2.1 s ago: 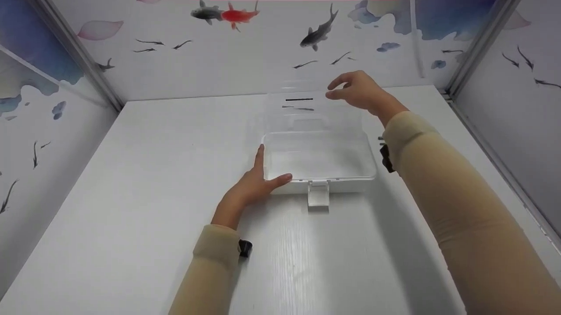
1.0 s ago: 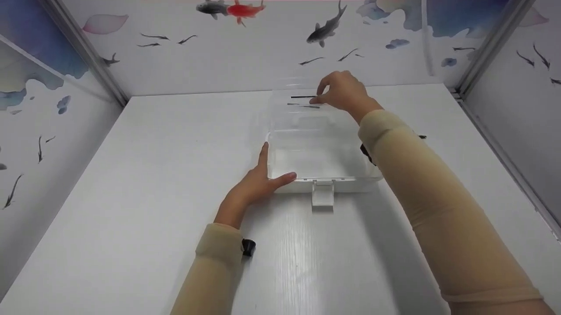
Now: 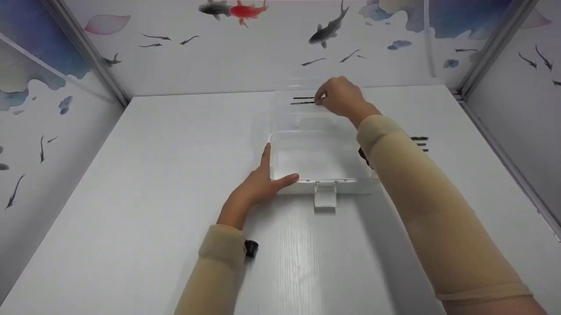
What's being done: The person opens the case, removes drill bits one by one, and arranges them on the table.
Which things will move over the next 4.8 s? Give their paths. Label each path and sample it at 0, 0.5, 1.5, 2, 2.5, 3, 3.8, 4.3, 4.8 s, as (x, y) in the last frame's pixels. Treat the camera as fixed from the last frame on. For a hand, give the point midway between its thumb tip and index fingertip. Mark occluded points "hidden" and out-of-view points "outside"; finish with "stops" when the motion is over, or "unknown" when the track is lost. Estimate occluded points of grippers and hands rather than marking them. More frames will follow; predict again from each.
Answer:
thin dark metal drill bit: (306, 102) (312, 94) (328, 85) (336, 90) (349, 103) (355, 123) (400, 137) (412, 149) (410, 166)
right hand: (320, 105) (328, 99) (346, 86) (355, 92) (371, 107) (376, 125) (422, 141) (433, 152) (428, 166)

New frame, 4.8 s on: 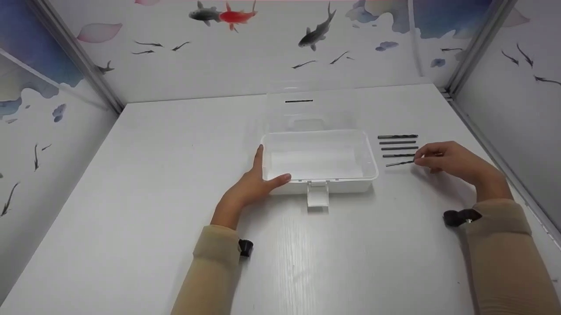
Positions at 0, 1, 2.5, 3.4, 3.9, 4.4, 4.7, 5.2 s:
right hand: (418, 163) (414, 163) (412, 164) (412, 163) (406, 135) (380, 98) (356, 85) (320, 80)

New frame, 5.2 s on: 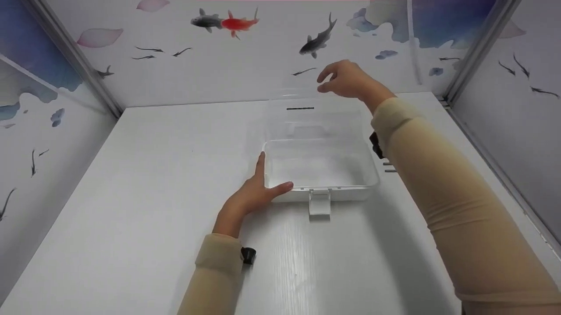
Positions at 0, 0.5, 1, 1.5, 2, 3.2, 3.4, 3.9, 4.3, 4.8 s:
short black drill bit: (300, 108) (300, 108) (299, 108) (299, 111) (298, 108) (346, 96) (359, 102) (385, 123) (396, 147) (402, 163)
right hand: (321, 88) (309, 107) (309, 112) (311, 115) (311, 111) (362, 100) (373, 107) (399, 128) (409, 150) (415, 167)

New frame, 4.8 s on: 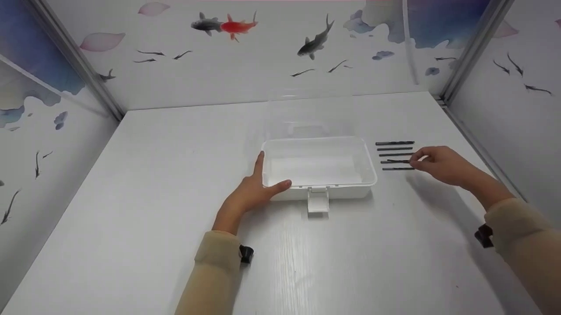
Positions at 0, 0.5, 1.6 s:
short black drill bit: (400, 161) (399, 170) (399, 175)
right hand: (412, 165) (409, 172) (408, 176)

